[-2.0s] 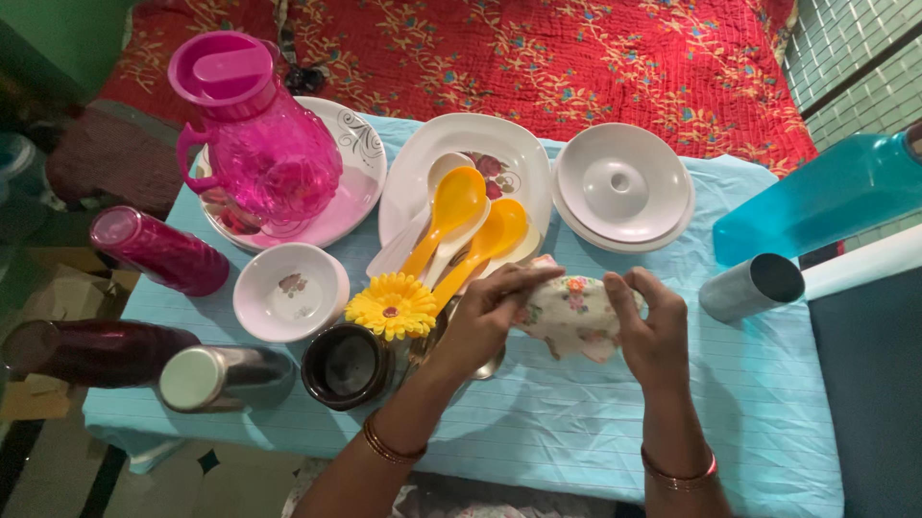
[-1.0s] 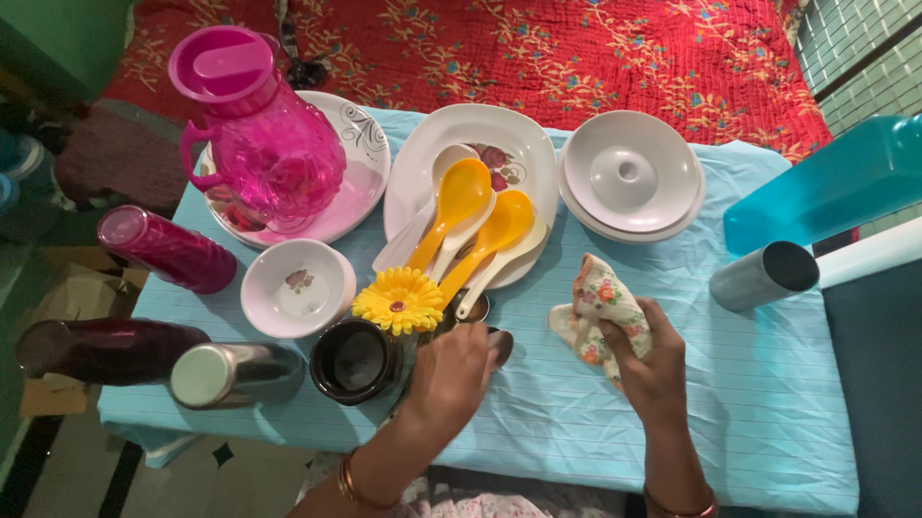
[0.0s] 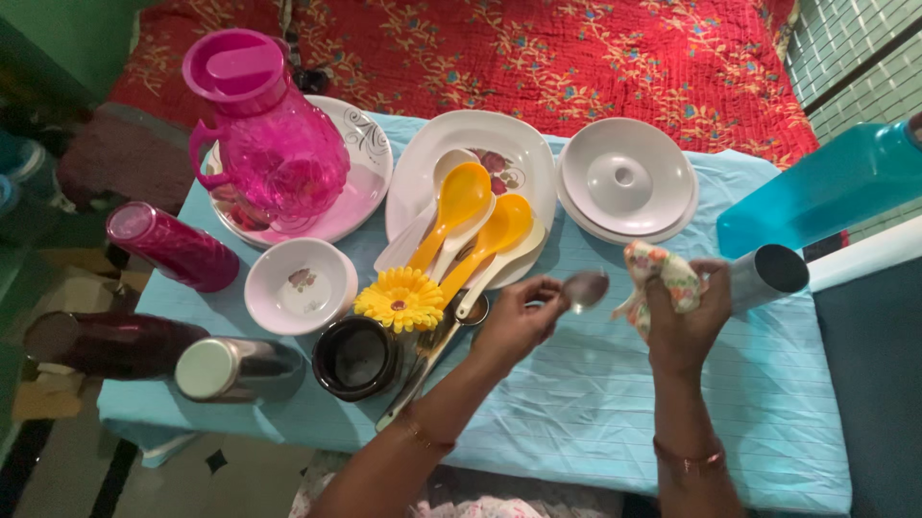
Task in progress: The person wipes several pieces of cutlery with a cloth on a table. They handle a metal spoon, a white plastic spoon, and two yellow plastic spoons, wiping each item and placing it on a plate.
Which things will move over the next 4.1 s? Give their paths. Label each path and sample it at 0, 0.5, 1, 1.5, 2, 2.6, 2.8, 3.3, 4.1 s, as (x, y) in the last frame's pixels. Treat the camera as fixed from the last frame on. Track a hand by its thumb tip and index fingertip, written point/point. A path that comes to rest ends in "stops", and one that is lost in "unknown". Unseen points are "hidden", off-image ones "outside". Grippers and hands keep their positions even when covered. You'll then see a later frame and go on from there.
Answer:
floral cloth: (660, 281) (589, 254) (590, 246) (595, 242) (598, 242) (628, 234) (594, 241) (589, 244) (597, 258)
metal spoon: (563, 298) (585, 230) (588, 230) (588, 239) (587, 248) (582, 261) (578, 245) (572, 243) (597, 246)
left hand: (565, 304)/(567, 295) (582, 267)/(580, 241) (571, 276)/(575, 235) (563, 281)/(581, 237) (562, 283)/(581, 241) (567, 288)/(589, 247) (560, 272)/(577, 234) (552, 268)/(569, 234) (571, 272)/(576, 265)
right hand: (654, 275)/(681, 271) (593, 261)/(586, 237) (585, 258)/(584, 236) (596, 256)/(585, 237) (600, 256)/(588, 239) (630, 252)/(620, 227) (597, 259)/(586, 239) (595, 261)/(583, 239) (581, 271)/(575, 254)

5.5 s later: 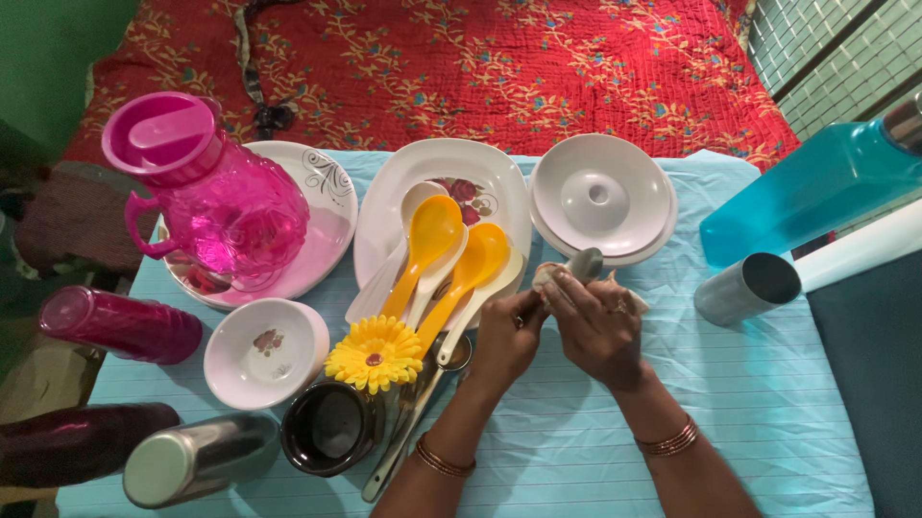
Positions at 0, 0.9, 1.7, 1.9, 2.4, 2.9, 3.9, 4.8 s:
floral cloth: (562, 281) (562, 279) (559, 274) (600, 271) (555, 297) (577, 281) (568, 308) (564, 317)
metal spoon: (573, 273) (572, 268) (581, 272) (569, 296) (550, 275) (560, 278) (545, 266) (526, 291)
left hand: (546, 304)/(545, 304) (544, 303)/(549, 299) (549, 301)/(549, 308) (555, 308)/(560, 302) (537, 291)/(537, 309) (547, 295)/(557, 323) (543, 283)/(546, 312) (534, 299)/(532, 280)
right hand: (557, 297)/(548, 283) (560, 291)/(553, 279) (564, 290)/(558, 275) (599, 275)/(602, 253) (550, 307)/(552, 288) (565, 290)/(564, 278) (549, 306)/(551, 284) (537, 321)/(548, 309)

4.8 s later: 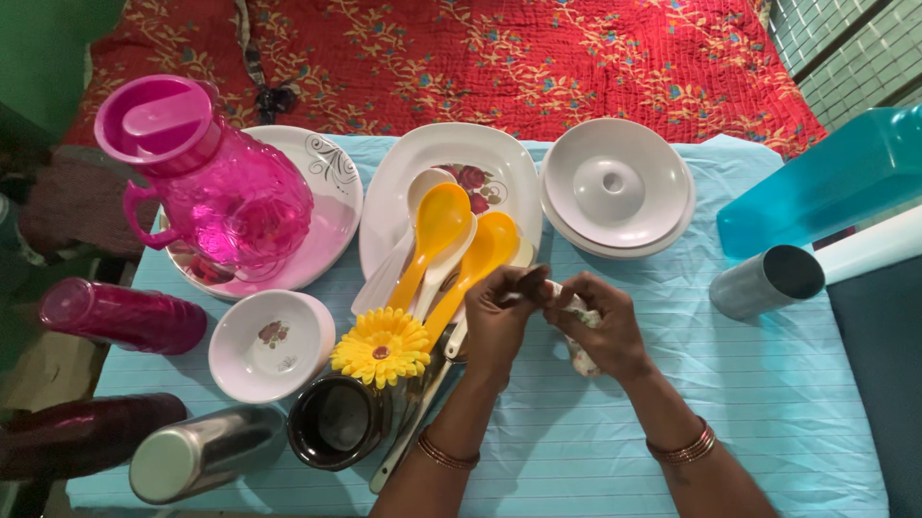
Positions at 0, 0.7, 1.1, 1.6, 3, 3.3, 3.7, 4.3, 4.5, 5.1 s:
floral cloth: (575, 312) (612, 300) (598, 305) (611, 306) (581, 315) (612, 327) (645, 305) (639, 302) (642, 303) (631, 287)
metal spoon: (536, 285) (538, 276) (552, 284) (523, 282) (522, 288) (524, 282) (597, 201) (596, 213) stops
cream-white plastic spoon: (490, 288) (490, 288) (490, 288) (490, 288) (490, 288) (490, 288) (490, 288) (516, 272) (519, 272) (547, 279)
left hand: (544, 294)/(542, 274) (499, 267)/(495, 257) (540, 284)/(536, 273) (477, 261)/(474, 253) (484, 259)/(478, 248) (462, 250)/(453, 237) (477, 264)/(461, 231) (520, 289)/(502, 285) (510, 286)/(502, 283) (530, 273)/(537, 262)
right hand: (547, 315)/(559, 304) (584, 306)/(592, 296) (569, 311)/(579, 300) (586, 311)/(592, 300) (559, 324)/(578, 317) (590, 307)/(608, 302) (650, 263)/(675, 262) (648, 261)/(669, 263) (650, 261)/(673, 265) (615, 289)/(637, 265)

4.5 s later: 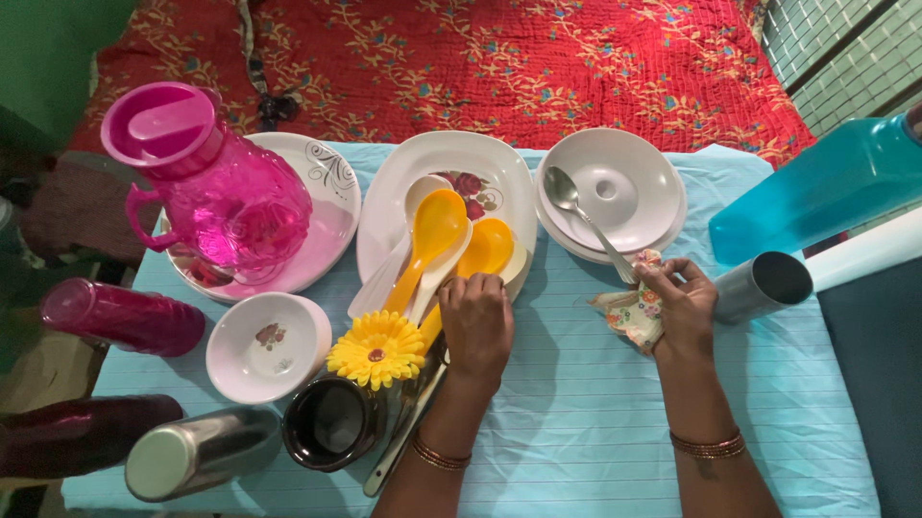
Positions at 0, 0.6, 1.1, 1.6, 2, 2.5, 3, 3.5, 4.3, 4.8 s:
floral cloth: (635, 308) (623, 291) (586, 289) (574, 314) (556, 287) (612, 330) (596, 290) (560, 316) (599, 292) (621, 257)
cream-white plastic spoon: (510, 273) (534, 280) (566, 303) (565, 298) (550, 284) (573, 316) (570, 307) (547, 292) (528, 280) (570, 304)
left hand: (504, 290)/(496, 287) (524, 277)/(531, 267) (563, 308)/(573, 289) (557, 300)/(569, 281) (542, 288)/(552, 266) (571, 318)/(584, 300) (565, 309)/(576, 293) (534, 284)/(551, 276) (553, 303)/(539, 265) (575, 328)/(574, 277)
right hand: (643, 267)/(666, 270) (607, 293)/(628, 269) (600, 286)/(591, 266) (585, 296)/(578, 281) (558, 314)/(546, 278) (636, 281)/(622, 248) (604, 300)/(588, 273) (571, 317)/(552, 297) (612, 297)/(610, 283) (623, 281)/(616, 258)

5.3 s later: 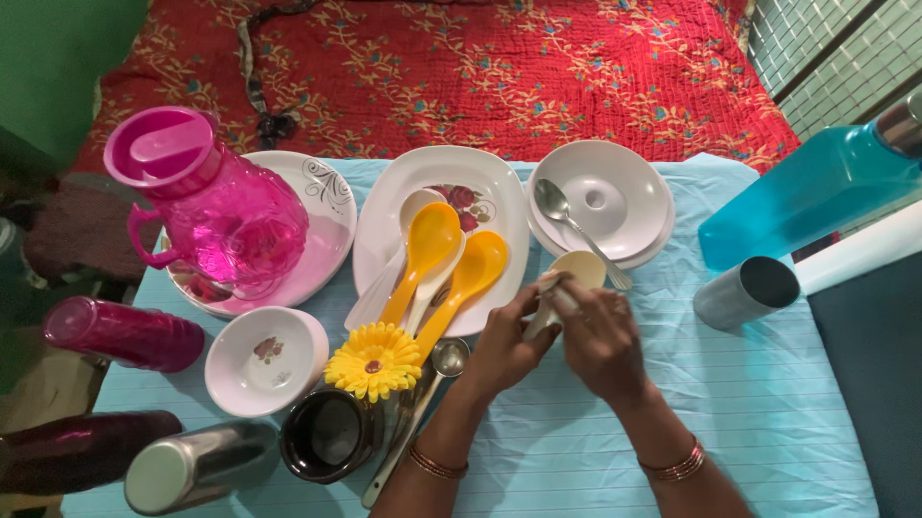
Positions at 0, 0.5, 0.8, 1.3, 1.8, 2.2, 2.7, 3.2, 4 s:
floral cloth: (556, 292) (545, 298) (526, 326) (514, 346) (576, 392) (643, 351) (647, 340) (655, 335) (643, 351)
cream-white plastic spoon: (556, 298) (540, 303) (516, 304) (468, 288) (466, 290) (599, 212) (600, 215) (589, 216) (589, 216)
yellow plastic spoon: (462, 288) (462, 288) (462, 288) (462, 288) (462, 288) (462, 288) (475, 272) (474, 276) (519, 286)
left hand: (560, 325)/(560, 274) (514, 295)/(543, 287) (500, 282)/(518, 266) (447, 276)/(441, 248) (438, 271)/(438, 245) (433, 269)/(462, 244) (473, 301)/(475, 272) (472, 299)/(466, 275) (531, 303)/(503, 262)
right hand: (572, 313)/(552, 290) (558, 316)/(540, 299) (532, 342)/(512, 323) (542, 360)/(524, 355) (528, 345)/(539, 345) (652, 278)/(642, 289) (652, 264)/(640, 276) (678, 254)/(651, 278) (673, 289)/(654, 290)

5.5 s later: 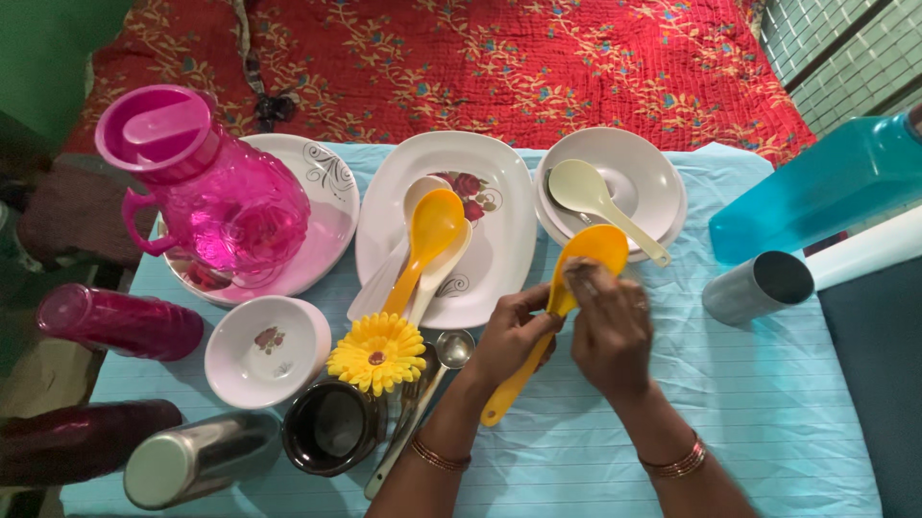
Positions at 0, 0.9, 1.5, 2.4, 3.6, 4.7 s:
floral cloth: (581, 273) (597, 213) (543, 277) (473, 354) (475, 377) (526, 290)
yellow plastic spoon: (558, 309) (551, 295) (532, 291) (465, 269) (483, 280) (531, 301)
left hand: (558, 318)/(575, 295) (551, 279)/(573, 279) (523, 266)/(549, 284) (446, 250)/(479, 257) (468, 255)/(510, 273) (538, 298)/(546, 276)
right hand: (590, 301)/(571, 269) (599, 258)/(585, 221) (561, 296)/(537, 277) (512, 374)/(479, 380) (501, 374)/(464, 379) (531, 311)/(514, 281)

